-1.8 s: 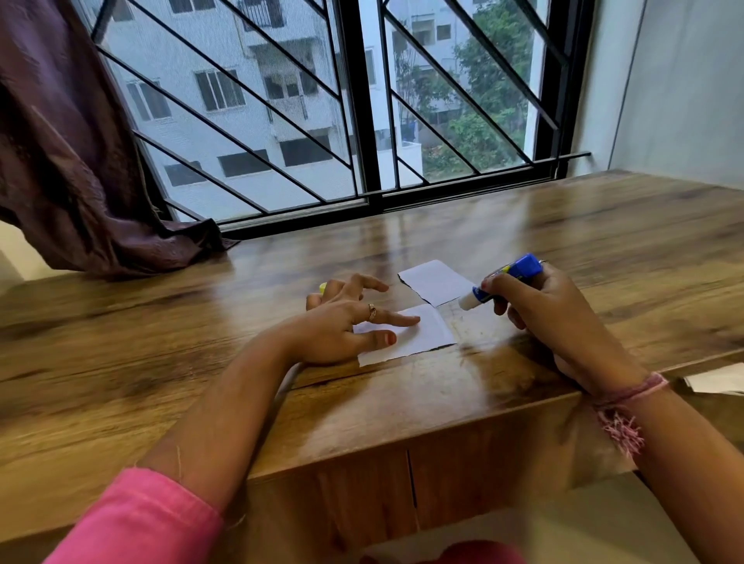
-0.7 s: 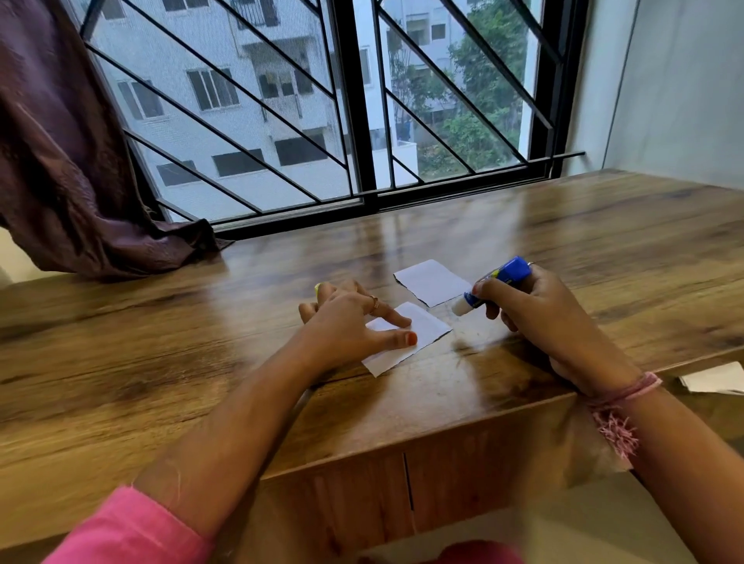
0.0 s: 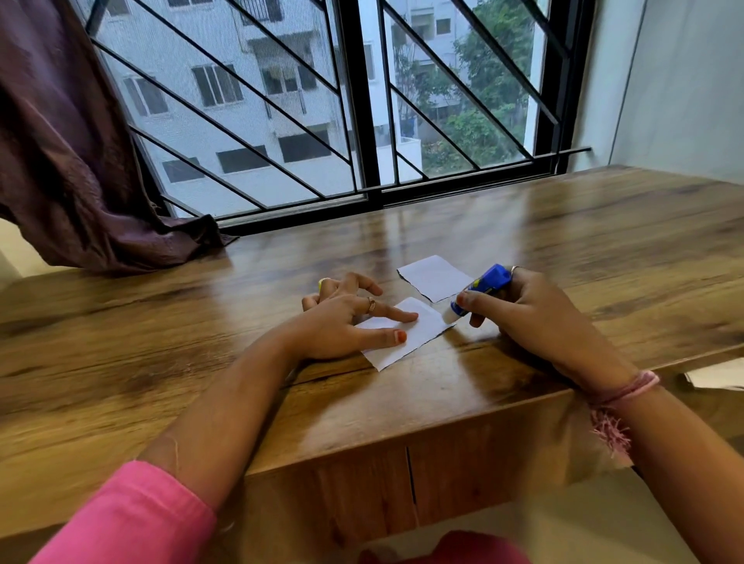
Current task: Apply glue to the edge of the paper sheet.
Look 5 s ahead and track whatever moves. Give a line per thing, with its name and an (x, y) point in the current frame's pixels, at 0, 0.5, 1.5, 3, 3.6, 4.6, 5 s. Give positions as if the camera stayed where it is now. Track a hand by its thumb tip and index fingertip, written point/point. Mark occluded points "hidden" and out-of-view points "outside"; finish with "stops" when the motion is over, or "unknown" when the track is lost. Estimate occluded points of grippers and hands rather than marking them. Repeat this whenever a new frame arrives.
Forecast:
blue glue stick: (478, 293) (474, 296) (466, 299) (474, 292) (467, 301) (458, 307) (451, 316)
right hand: (460, 292)/(463, 300) (456, 295)/(462, 302) (447, 301)/(460, 304) (458, 294)/(461, 294) (447, 304)/(457, 305) (443, 306)/(458, 313) (437, 315)/(451, 325)

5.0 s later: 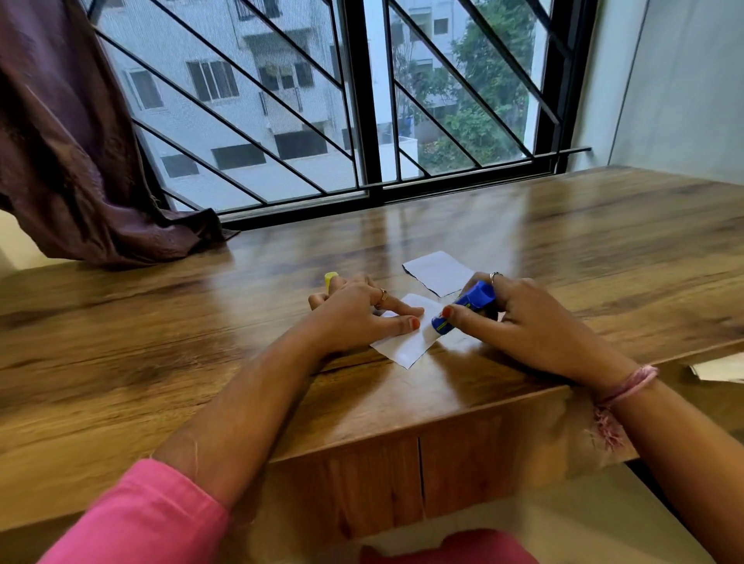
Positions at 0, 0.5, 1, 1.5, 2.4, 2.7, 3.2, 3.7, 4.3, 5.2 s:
blue glue stick: (462, 309) (458, 312) (453, 317) (449, 323) (445, 328) (446, 326) (458, 316) (464, 310) (467, 308) (481, 292)
right hand: (448, 308)/(462, 318) (444, 313)/(455, 320) (442, 320)/(452, 321) (437, 327)/(442, 326) (433, 332)/(433, 332) (433, 329)/(434, 328) (442, 319)/(454, 320) (450, 316)/(463, 315) (451, 310)/(470, 313) (464, 290)/(484, 298)

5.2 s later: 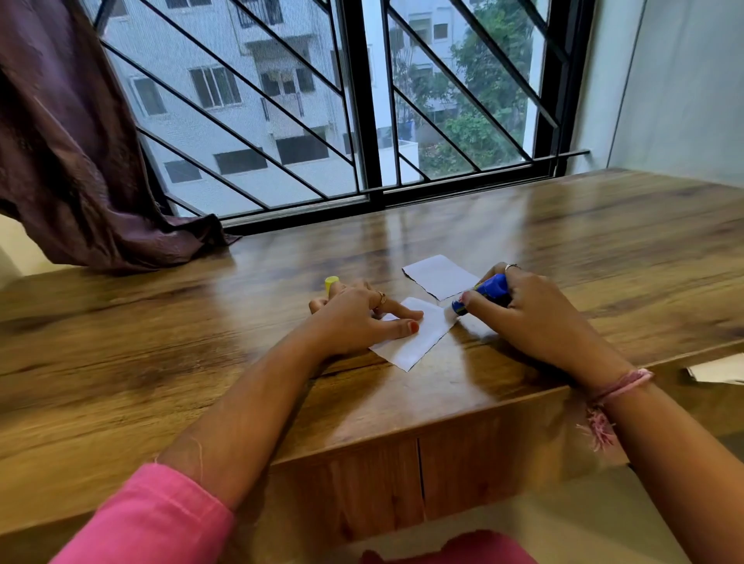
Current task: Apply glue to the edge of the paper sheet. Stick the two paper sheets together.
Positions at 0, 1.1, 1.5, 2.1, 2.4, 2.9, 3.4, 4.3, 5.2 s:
blue glue stick: (479, 295) (482, 294) (484, 293) (501, 268) (479, 273) (401, 263) (324, 263) (306, 282) (304, 278)
left hand: (424, 321)/(426, 310) (424, 322)/(426, 309) (423, 322)/(427, 309) (417, 323)/(428, 315) (401, 298)/(409, 293) (262, 240)/(264, 244) (261, 248)/(261, 254) (262, 247)/(263, 250) (256, 233)/(258, 236)
right hand: (463, 293)/(482, 301) (463, 294)/(478, 296) (465, 293)/(481, 296) (496, 266)/(498, 260) (472, 282)/(483, 270) (409, 280)/(401, 264) (328, 279)/(330, 268) (311, 297)/(307, 279) (442, 259)/(470, 258)

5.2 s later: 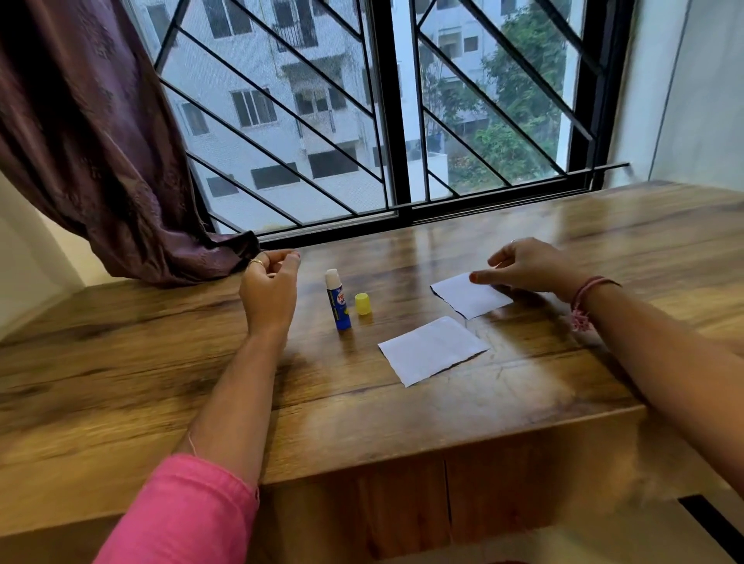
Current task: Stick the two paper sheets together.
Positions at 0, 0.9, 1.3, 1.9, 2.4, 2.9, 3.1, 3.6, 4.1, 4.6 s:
white paper sheet: (432, 350) (436, 348) (450, 348) (475, 363) (466, 372) stops
white paper sheet: (471, 294) (498, 304) (516, 307) (517, 298) (498, 305) (473, 337) (467, 341) (459, 347) stops
left hand: (291, 251)/(293, 253) (443, 349)/(443, 332) (447, 349)/(456, 335) (465, 348)/(483, 339) (419, 331)/(408, 336) (419, 350)/(405, 348) stops
right hand: (470, 276)/(499, 275) (486, 310)/(511, 285) (511, 322)/(516, 288) (515, 296)/(510, 270) (507, 301)/(484, 291) (474, 322)/(452, 321) (466, 325)/(446, 321) (458, 331)/(442, 323) (458, 333)/(443, 330) (456, 334)/(441, 329)

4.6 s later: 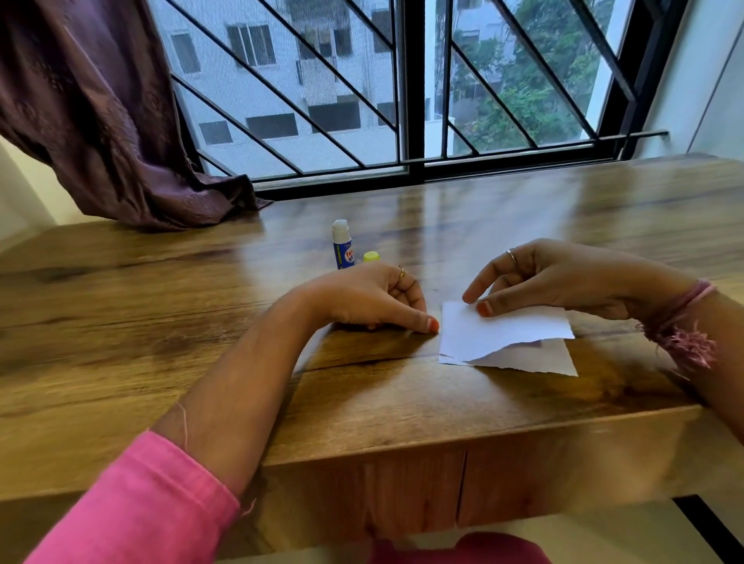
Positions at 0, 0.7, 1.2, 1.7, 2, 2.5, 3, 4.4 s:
left hand: (438, 322)/(423, 320) (438, 317)/(431, 309) (440, 311)/(421, 305) (446, 305)/(421, 305) (455, 312)/(421, 308) (454, 324)/(427, 312) stops
right hand: (487, 308)/(464, 301) (486, 309)/(461, 298) (482, 311)/(461, 303) (486, 311)/(463, 304) (484, 312)/(460, 303) (481, 310)/(460, 302) (494, 293)/(470, 291) (540, 310)/(513, 296)

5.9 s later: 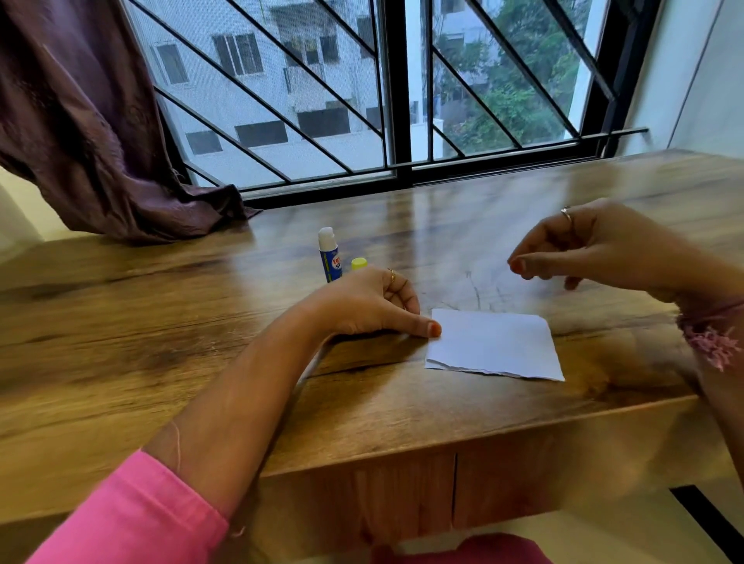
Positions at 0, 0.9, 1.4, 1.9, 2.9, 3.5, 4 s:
left hand: (444, 326)/(416, 319) (441, 326)/(418, 319) (440, 331)/(417, 321) (444, 329)/(443, 318) (442, 341)/(443, 319) (443, 341)/(441, 317) (429, 335)/(441, 317)
right hand: (525, 263)/(511, 260) (453, 323)/(426, 310) (470, 302)/(437, 311) (472, 325)/(434, 337) (480, 344)/(435, 353) (515, 347)/(470, 362) (515, 329)/(480, 336)

